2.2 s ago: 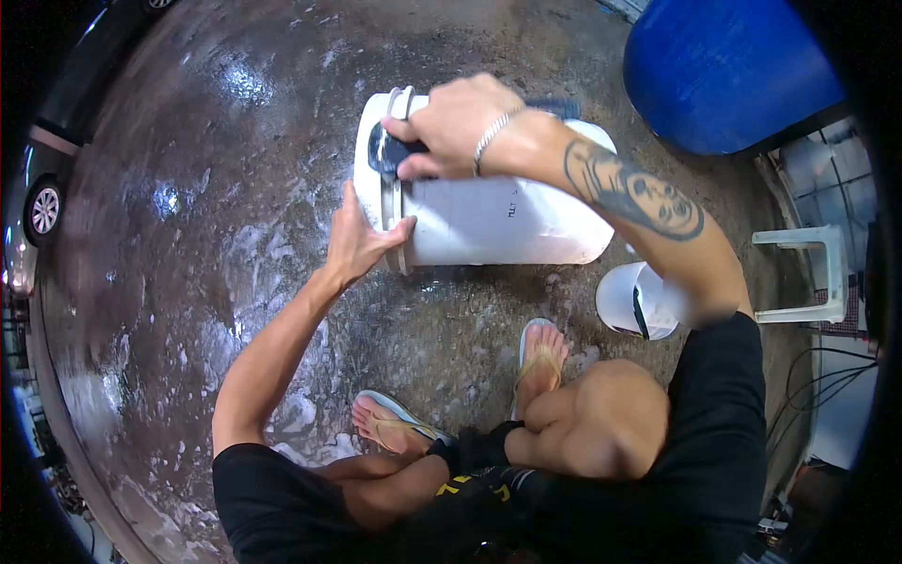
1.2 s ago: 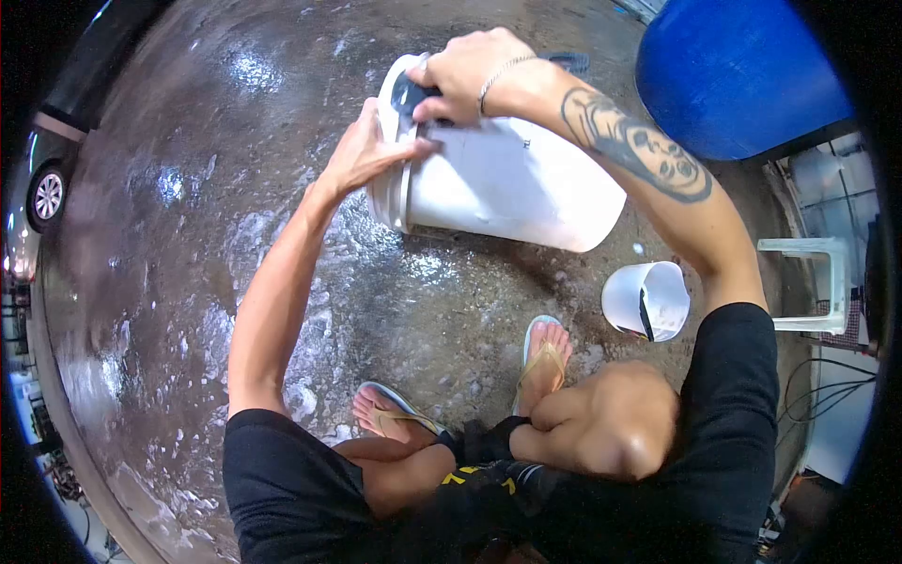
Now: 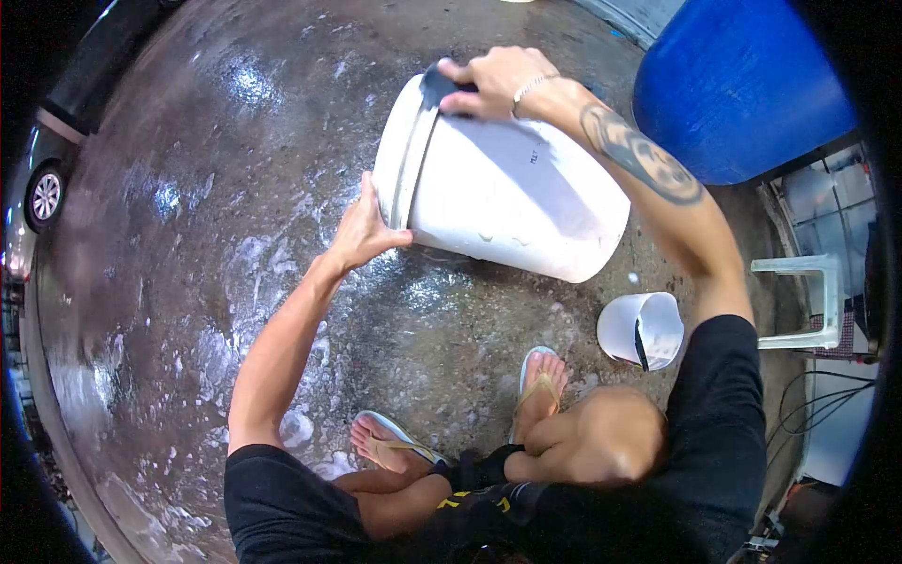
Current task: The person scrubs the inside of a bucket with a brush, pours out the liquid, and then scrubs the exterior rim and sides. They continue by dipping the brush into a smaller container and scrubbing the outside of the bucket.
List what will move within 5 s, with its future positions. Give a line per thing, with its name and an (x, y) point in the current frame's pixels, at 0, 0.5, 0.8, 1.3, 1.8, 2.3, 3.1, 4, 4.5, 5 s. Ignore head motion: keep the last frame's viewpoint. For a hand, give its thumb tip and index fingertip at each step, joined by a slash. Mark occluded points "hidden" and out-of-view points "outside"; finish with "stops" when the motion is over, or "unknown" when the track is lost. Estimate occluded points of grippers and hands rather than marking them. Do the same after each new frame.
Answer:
large white bucket: (496, 183) (494, 188) (489, 205) (460, 216) (462, 216) (468, 207) (443, 218) (435, 222) stops
black scrub brush: (452, 87) (455, 89) (407, 189) (436, 75) (424, 82) (512, 63) (423, 75) (408, 76) (401, 79) (394, 80)
left hand: (410, 228)/(372, 166) (401, 229)/(367, 170) (387, 219)/(353, 150) (352, 187)/(342, 126) (352, 181)/(342, 118) (355, 185)/(342, 123) (375, 107)/(369, 99) (362, 107)/(350, 105) (361, 112)/(345, 113) (357, 111)/(340, 116)
right hand: (445, 104)/(447, 67) (443, 102)/(448, 65) (416, 217)/(388, 163) (436, 94)/(424, 49) (430, 101)/(408, 56) (505, 84)/(511, 42) (423, 107)/(446, 45) (401, 114)/(454, 56) (397, 118)/(454, 55) (394, 122)/(449, 58)

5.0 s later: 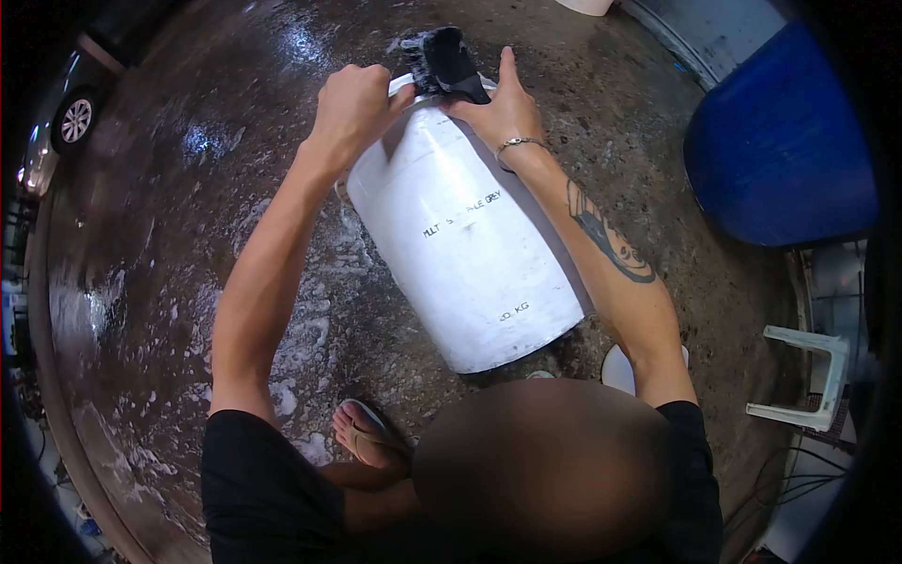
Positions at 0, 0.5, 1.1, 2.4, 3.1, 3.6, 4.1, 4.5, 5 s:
large white bucket: (457, 226) (458, 226) (457, 224) (466, 220) (485, 221) (470, 224) (479, 222) (476, 225) (468, 225)
black scrub brush: (448, 65) (451, 65) (447, 64) (471, 66) (459, 108) (405, 139) (392, 160) (374, 190) (369, 193)
left hand: (403, 90)/(383, 92) (404, 92)/(382, 93) (400, 93)/(383, 92) (402, 100)/(379, 99) (408, 93)/(410, 129) (403, 104)/(419, 123) (416, 98)/(432, 117) (421, 88)/(427, 117) (418, 89)/(416, 117)
right hand: (441, 109)/(512, 53) (445, 108)/(514, 58) (441, 106)/(510, 52) (458, 103)/(502, 51) (464, 131)/(475, 86) (414, 160)/(418, 113) (400, 178)/(414, 138) (400, 210)/(404, 168) (393, 206)/(400, 168)

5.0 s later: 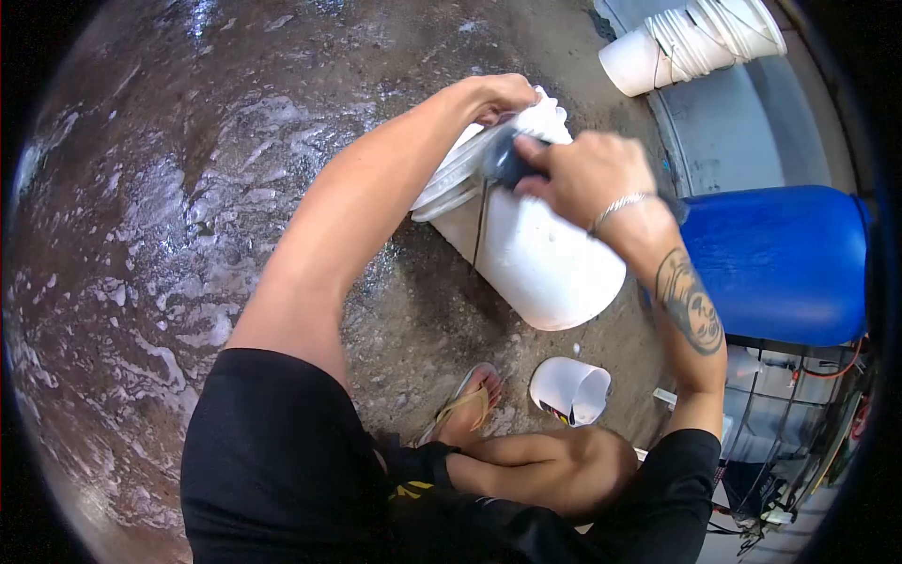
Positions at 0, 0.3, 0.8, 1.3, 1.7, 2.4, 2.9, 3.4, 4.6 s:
large white bucket: (521, 219) (521, 216) (520, 212) (513, 213) (539, 177) (535, 179) (546, 178) stops
black scrub brush: (514, 158) (560, 116) (609, 242) (591, 395) (563, 420) (609, 371) stops
long black detailing brush with red collar: (571, 415) (571, 415) (571, 415) (571, 415) (571, 415) (649, 379) (567, 288) (608, 288) (595, 291)
left hand: (547, 97)/(529, 115) (541, 99)/(531, 111) (545, 90)/(542, 115) (527, 85)/(505, 76) (556, 70)/(528, 56) (515, 66)/(503, 71) (523, 79)/(514, 87) (528, 82)/(512, 87) (536, 92)/(486, 89)
right hand: (535, 182)/(548, 156) (567, 137)/(580, 118) (610, 268)/(621, 225) (601, 408)/(605, 396) (565, 393)/(562, 388) (658, 374)/(651, 363) (558, 278)/(555, 270) (596, 266)/(587, 253) (569, 251)/(575, 241)

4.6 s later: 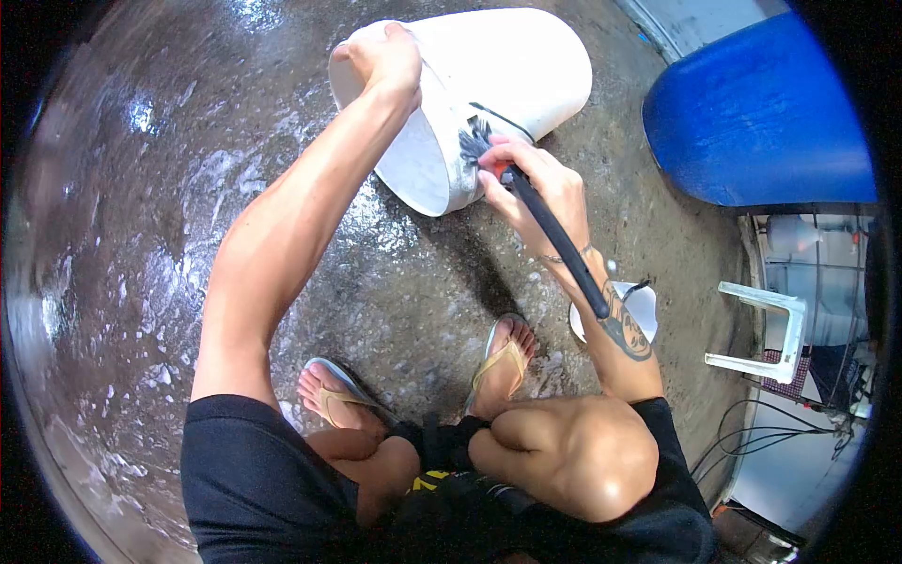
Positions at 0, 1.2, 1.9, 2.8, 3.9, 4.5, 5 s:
long black detailing brush with red collar: (536, 209) (505, 207) (541, 202) (558, 200) (525, 185) (516, 166) (512, 191)
left hand: (398, 21)/(353, 49) (399, 24)/(355, 51) (402, 28)/(347, 52) (394, 24)/(353, 49) (395, 11)/(352, 39) (381, 6)/(345, 41) (380, 11)/(338, 42)
right hand: (493, 170)/(494, 156) (481, 165)/(487, 153) (491, 165)/(509, 153) (524, 145)/(528, 114) (484, 126)/(480, 109) (477, 117)/(474, 98) (464, 138)/(460, 121)

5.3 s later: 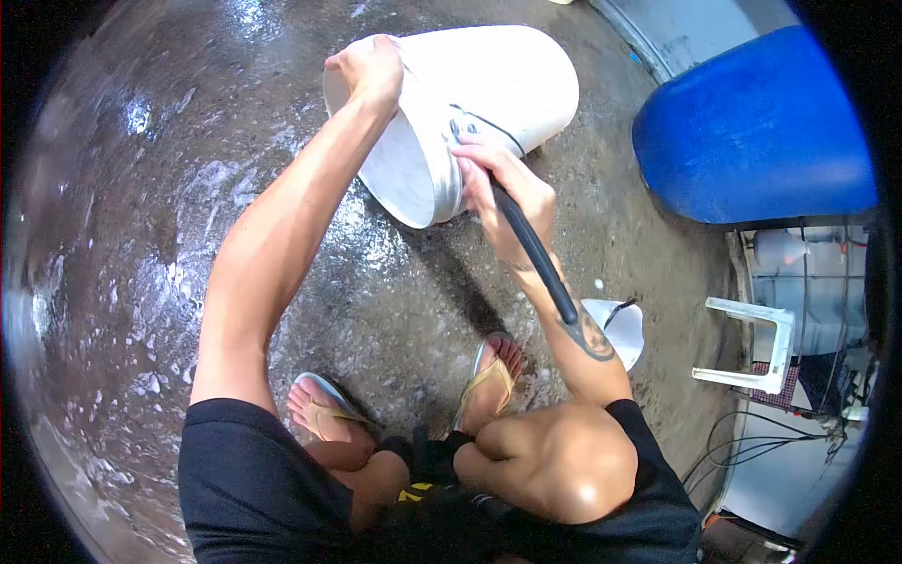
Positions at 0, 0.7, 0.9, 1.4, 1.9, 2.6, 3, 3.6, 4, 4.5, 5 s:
large white bucket: (454, 106) (487, 101) (484, 106) (487, 109) (491, 115) (491, 123) (498, 126) (503, 132) stops
long black detailing brush with red collar: (510, 211) (544, 143) (576, 156) (522, 200) (521, 188) (537, 228) (552, 244) (547, 251) (540, 250) (522, 284) (556, 250)
left hand: (384, 31)/(339, 60) (474, 76)/(428, 63) (471, 85)/(421, 74) (468, 97)/(442, 87) (475, 110)/(456, 101) (482, 125)/(464, 120) (495, 133)/(468, 123) (492, 136)/(475, 122) (493, 139)/(475, 125) (490, 134)/(473, 124) (494, 141)/(475, 125)
right hand: (466, 165)/(464, 147) (491, 136)/(508, 139) (504, 141)/(523, 137) (492, 188)/(506, 174) (499, 184)/(509, 174) (513, 229)/(522, 216) (533, 227)/(535, 216) (527, 244)/(533, 231) (531, 239)/(537, 230) (519, 267)/(515, 258) (524, 233)/(530, 222)

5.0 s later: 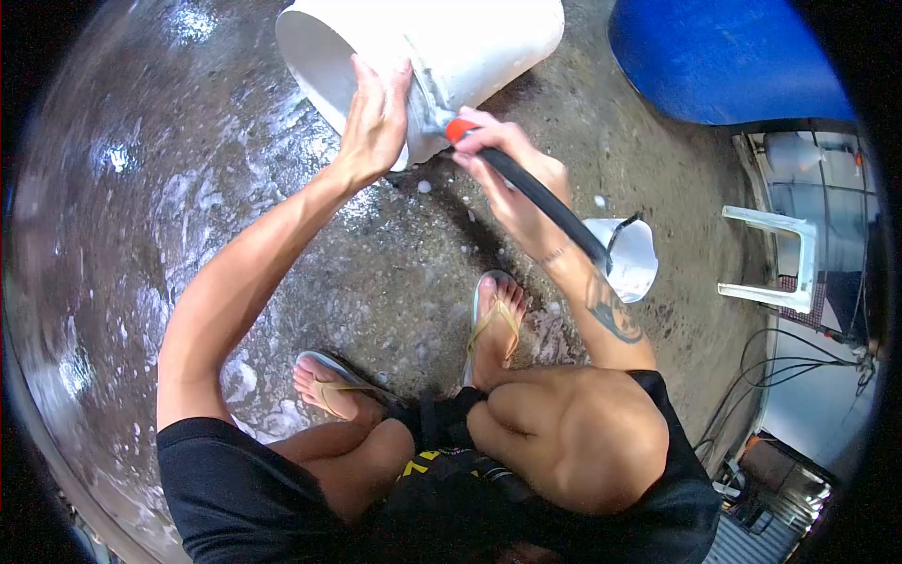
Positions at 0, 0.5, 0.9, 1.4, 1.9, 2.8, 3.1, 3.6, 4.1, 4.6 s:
large white bucket: (420, 56) (425, 56) (426, 57) (427, 46) (439, 48) (481, 145) (468, 130) (458, 124) (437, 114) (438, 113)
long black detailing brush with red collar: (507, 169) (478, 178) (480, 183) (484, 182) (565, 160) (578, 207) (485, 162) (511, 75) outside outside
left hand: (408, 64)/(391, 56) (402, 64)/(387, 54) (399, 67)/(383, 59) (381, 58)/(381, 53) (374, 3)/(352, 5) (409, 116)/(397, 92) (373, 52)/(411, 65) (364, 32)/(402, 52) (359, 24)/(392, 45) (362, 28)/(399, 34)
right hand: (462, 158)/(466, 143) (463, 180)/(463, 163) (468, 191)/(465, 176) (460, 172)/(461, 158) (535, 145)/(534, 124) (516, 192)/(527, 169) (467, 134)/(441, 110) (443, 62)/(420, 34) outside (361, 4)/outside

